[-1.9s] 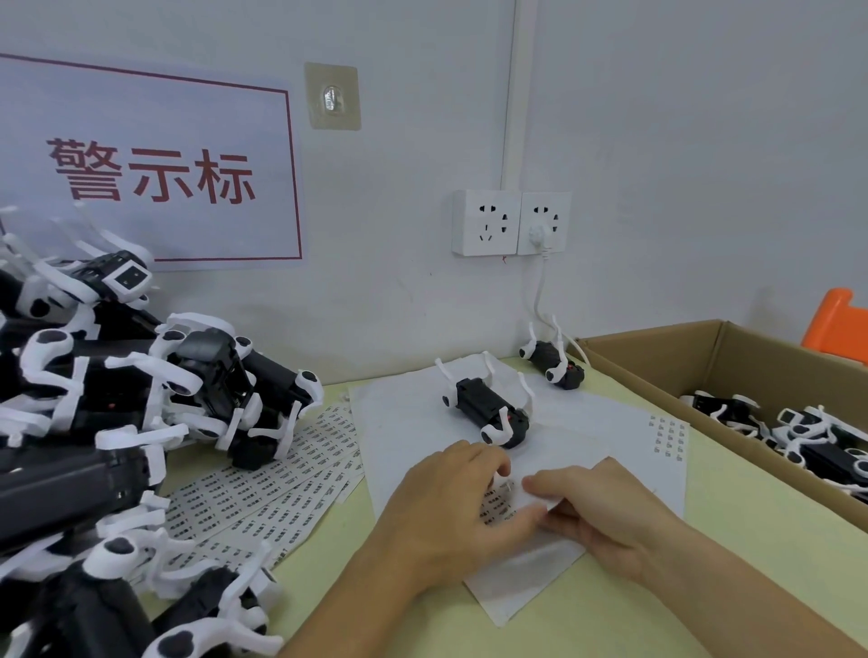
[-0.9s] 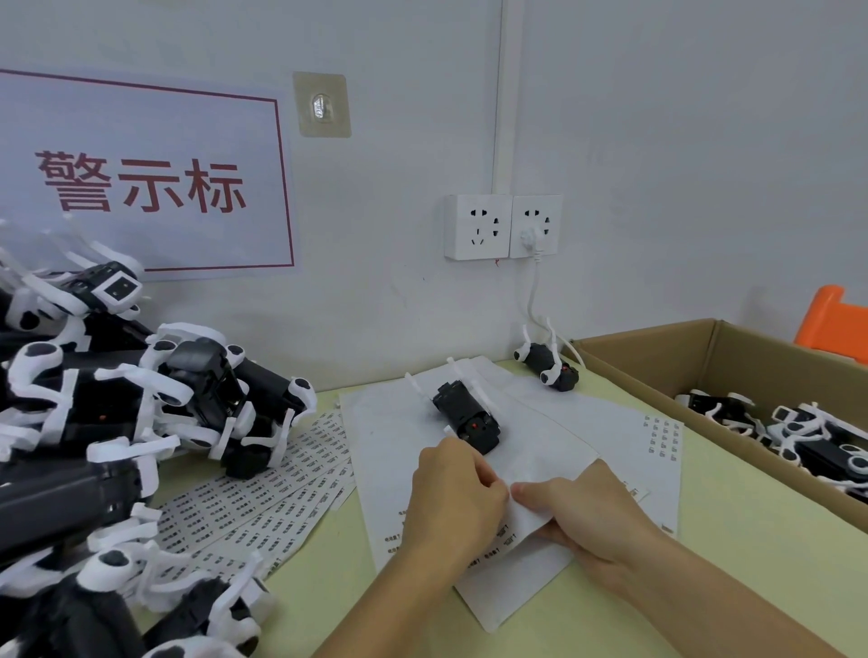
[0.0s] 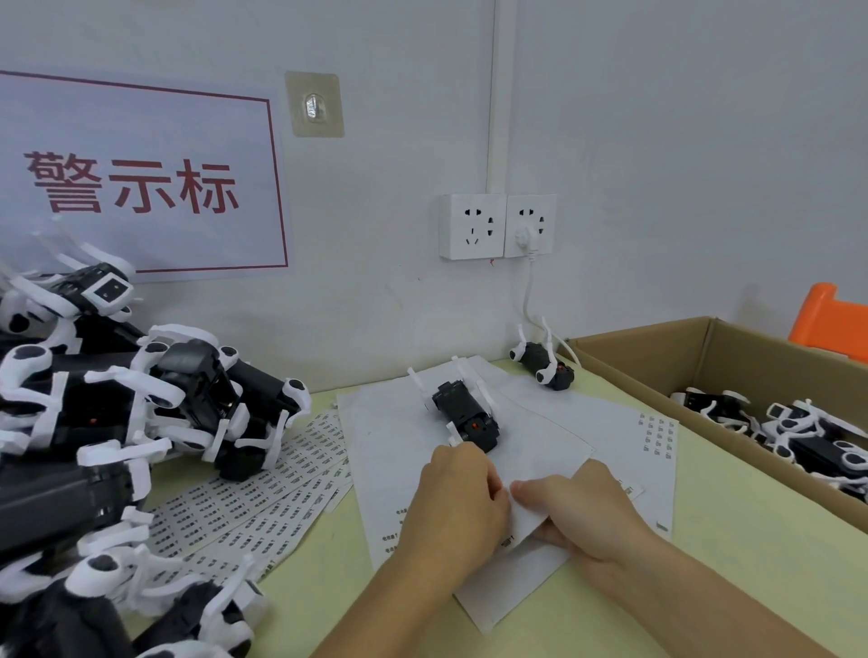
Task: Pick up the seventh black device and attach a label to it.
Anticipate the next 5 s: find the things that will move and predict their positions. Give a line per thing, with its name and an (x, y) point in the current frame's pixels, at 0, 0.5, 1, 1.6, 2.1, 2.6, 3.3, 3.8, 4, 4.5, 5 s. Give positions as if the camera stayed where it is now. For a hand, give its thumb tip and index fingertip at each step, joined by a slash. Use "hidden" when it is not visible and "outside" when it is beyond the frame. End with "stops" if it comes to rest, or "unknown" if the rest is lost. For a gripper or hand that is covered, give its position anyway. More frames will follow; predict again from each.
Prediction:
black toy robot dog with white legs: (464, 414) (464, 414) (464, 414) (464, 414) (464, 414) (464, 414) (464, 414) (473, 421) (448, 423) (456, 452) (483, 445)
small white warning label: hidden hidden hidden hidden hidden (487, 455) (499, 456) (544, 408) (553, 400) (548, 409) (570, 406)
left hand: (496, 475)/(498, 491) (487, 485)/(495, 497) (482, 487)/(497, 496) (477, 481)/(488, 494) (477, 479)/(471, 485) (479, 455)/(480, 458) (495, 492)/(501, 483) (477, 450)/(474, 445) (484, 464)/(474, 470) (509, 499)/(533, 516) (578, 541)/(577, 530)
right hand: (509, 494)/(524, 487) (514, 503)/(517, 503) (503, 502)/(517, 497) (505, 504)/(516, 504) (526, 476)/(537, 447) (509, 455)/(497, 471) (506, 463)/(502, 483) (541, 418)/(538, 415) (535, 417)/(543, 402) (507, 426)/(527, 409) (515, 430)/(556, 404)

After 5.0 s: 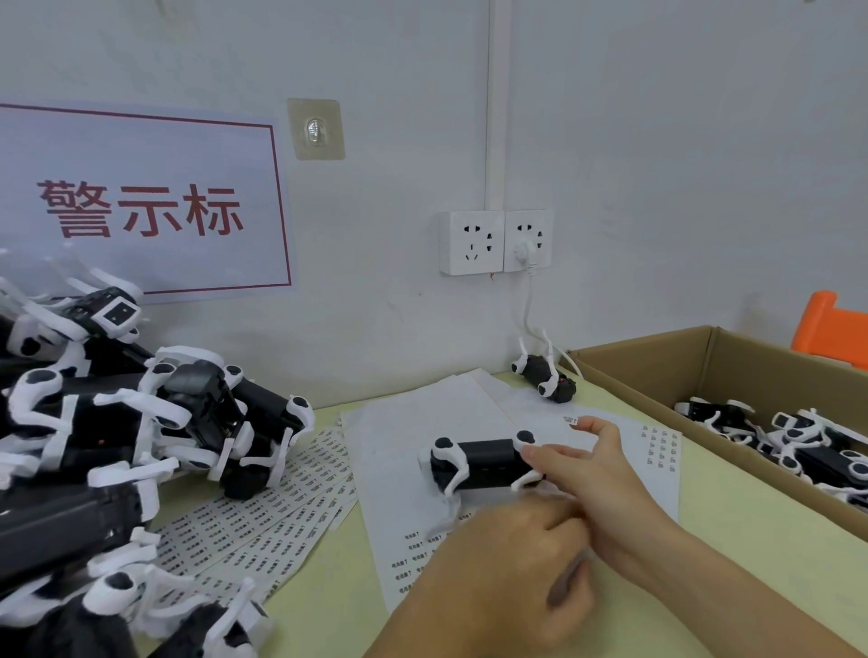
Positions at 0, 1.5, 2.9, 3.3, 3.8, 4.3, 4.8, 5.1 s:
black toy robot dog with white legs: (484, 463) (484, 478) (490, 485) stops
small white warning label: (571, 421) (516, 456) (506, 457) stops
left hand: (581, 558)/(581, 546) (506, 474)/(491, 408) (506, 464)/(509, 408) (511, 469)/(505, 405) (513, 471)/(508, 404) (512, 467)/(506, 404) (517, 470)/(509, 403) (517, 463)/(510, 405)
right hand: (517, 446)/(558, 418) (518, 444)/(524, 463) (514, 444)/(507, 448) (517, 448)/(510, 455) stops

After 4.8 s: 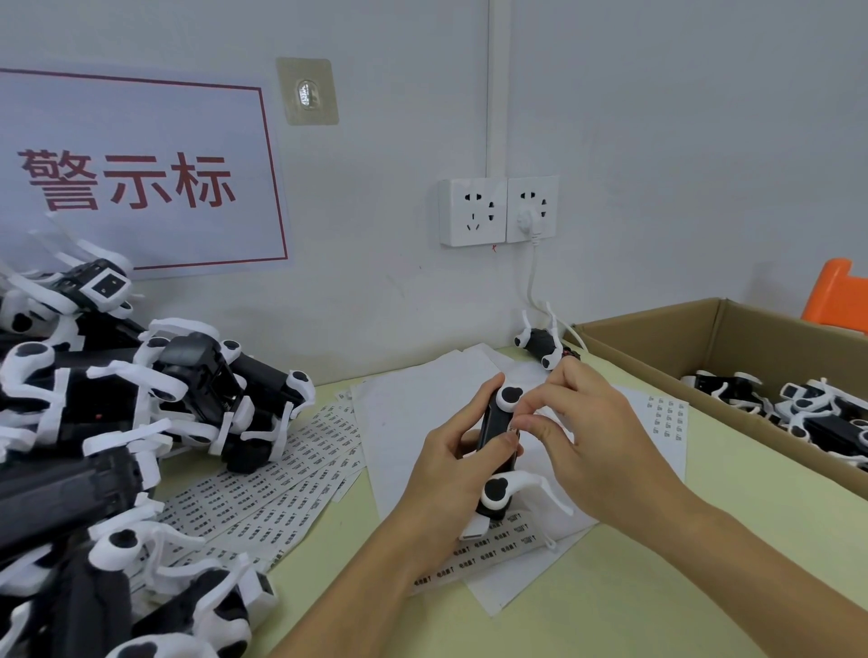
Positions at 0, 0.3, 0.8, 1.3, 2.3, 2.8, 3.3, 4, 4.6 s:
black toy robot dog with white legs: (498, 454) (498, 454) (501, 455) (488, 450) (492, 450) (494, 451) (495, 451) (477, 454) (475, 452)
left hand: (522, 438)/(513, 372) (522, 432)/(514, 373) (521, 434)/(520, 375) (503, 431)/(504, 376) (507, 428)/(503, 370) (509, 429)/(507, 372) (508, 435)/(512, 373) (480, 419)/(493, 375) (473, 422)/(490, 376)
right hand: (520, 413)/(516, 423) (520, 414)/(516, 424) (517, 417)/(519, 423) (527, 412)/(518, 401) (512, 420)/(504, 413) (508, 416)/(507, 413) (517, 408)/(513, 419) (545, 452)/(472, 424) (542, 446)/(480, 420)

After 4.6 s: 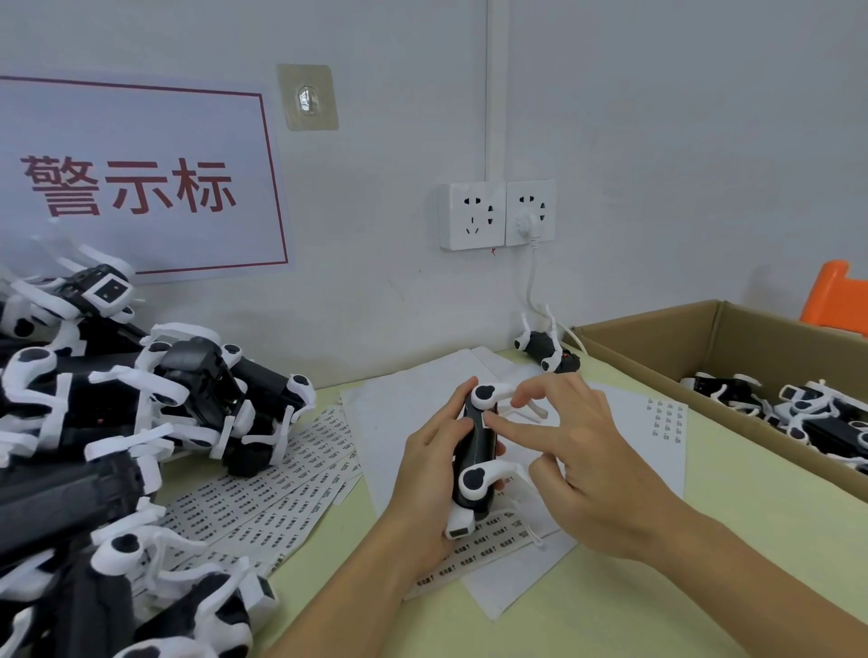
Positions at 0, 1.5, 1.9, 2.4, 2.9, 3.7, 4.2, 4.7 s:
black toy robot dog with white legs: (475, 456) (498, 469) (512, 414) (508, 405) (511, 403) (519, 408) (555, 394) (528, 403)
small white warning label: hidden (514, 440) (540, 398) (532, 408) (537, 407) (544, 413) (552, 413) (561, 413)
left hand: (473, 425)/(490, 380) (492, 455)/(526, 403) (468, 424)/(473, 399) (463, 413)/(454, 378) (466, 417)/(456, 387) (495, 412)/(463, 385) (530, 436)/(517, 398) (486, 415)/(485, 402)
right hand: (541, 449)/(480, 424) (518, 411)/(495, 401) (558, 379)/(535, 366) (543, 421)/(538, 380) (545, 416)/(545, 384) (545, 399)/(541, 384) (588, 389)/(553, 384) (568, 405)/(558, 387)

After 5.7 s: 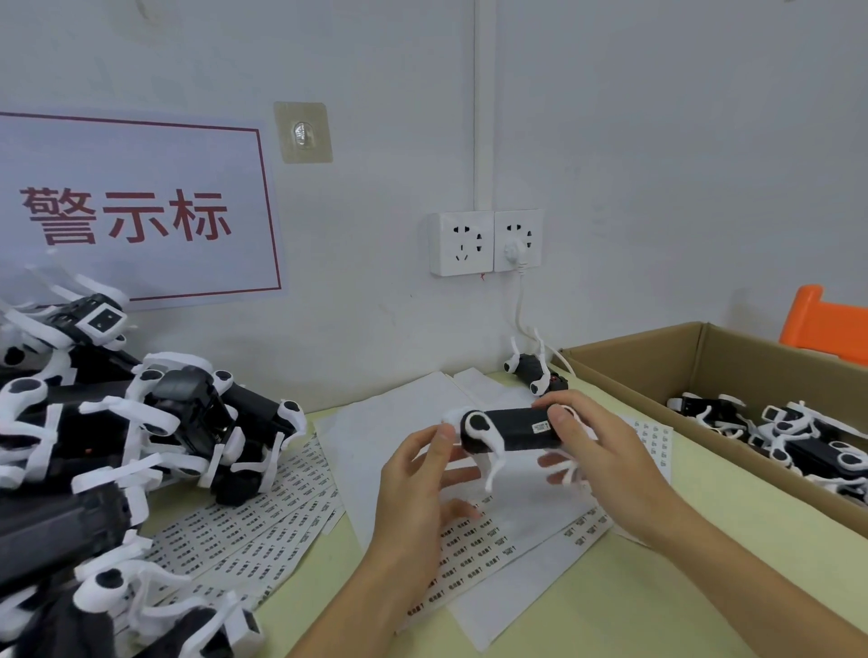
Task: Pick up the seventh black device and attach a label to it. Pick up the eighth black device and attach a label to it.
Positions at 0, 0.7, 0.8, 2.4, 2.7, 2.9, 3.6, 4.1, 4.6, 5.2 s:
black toy robot dog with white legs: (514, 429) (747, 413) (764, 416) hidden hidden hidden hidden hidden hidden hidden
black toy robot dog with white legs: (255, 411) (255, 411) (255, 411) (255, 411) (294, 408) (322, 405) (444, 394) (448, 435) (421, 415) (427, 425)
left hand: (451, 423)/(460, 428) (438, 437)/(466, 441) (442, 438)/(470, 443) unknown
right hand: (550, 405)/(532, 412) (756, 376)/(726, 378) (784, 381)/(744, 391) unknown

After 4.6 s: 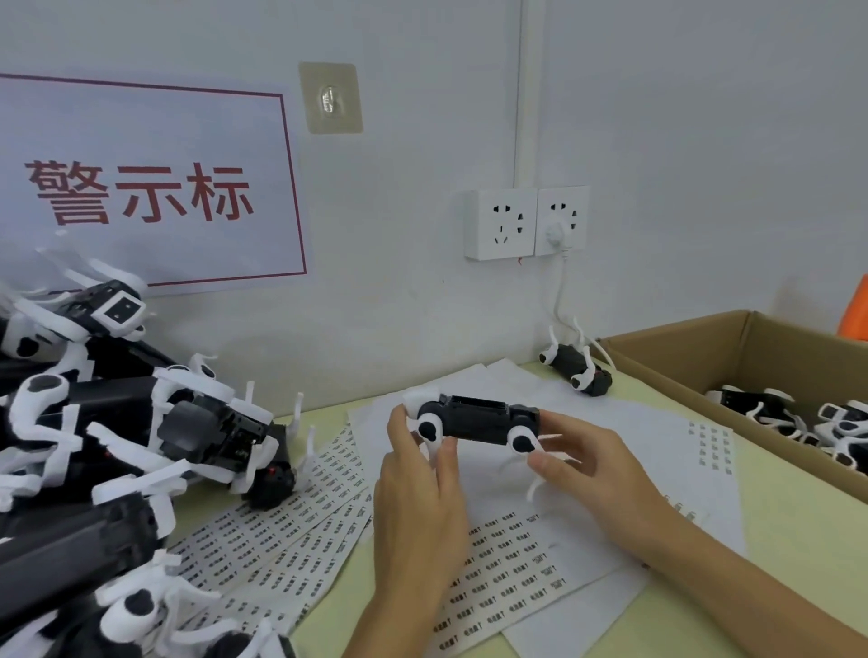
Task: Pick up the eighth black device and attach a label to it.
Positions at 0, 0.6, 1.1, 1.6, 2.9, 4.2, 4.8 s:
black toy robot dog with white legs: (475, 421) (482, 433) (510, 434) (492, 449) (418, 453) stops
white sheet of printed labels: (495, 510) (495, 510) (495, 510) (495, 510) (527, 495) (530, 460) (526, 476)
left hand: (449, 435)/(415, 396) (457, 449)/(431, 426) (469, 427)/(442, 426) (464, 443)/(458, 403) (571, 519)/(528, 489) (549, 479)/(500, 489) (506, 464)/(500, 469)
right hand: (520, 450)/(511, 412) (515, 466)/(522, 410) (560, 432)/(537, 446) (532, 433)/(509, 447) (557, 457)/(571, 444) (538, 443)/(504, 435) (511, 476)/(503, 471)

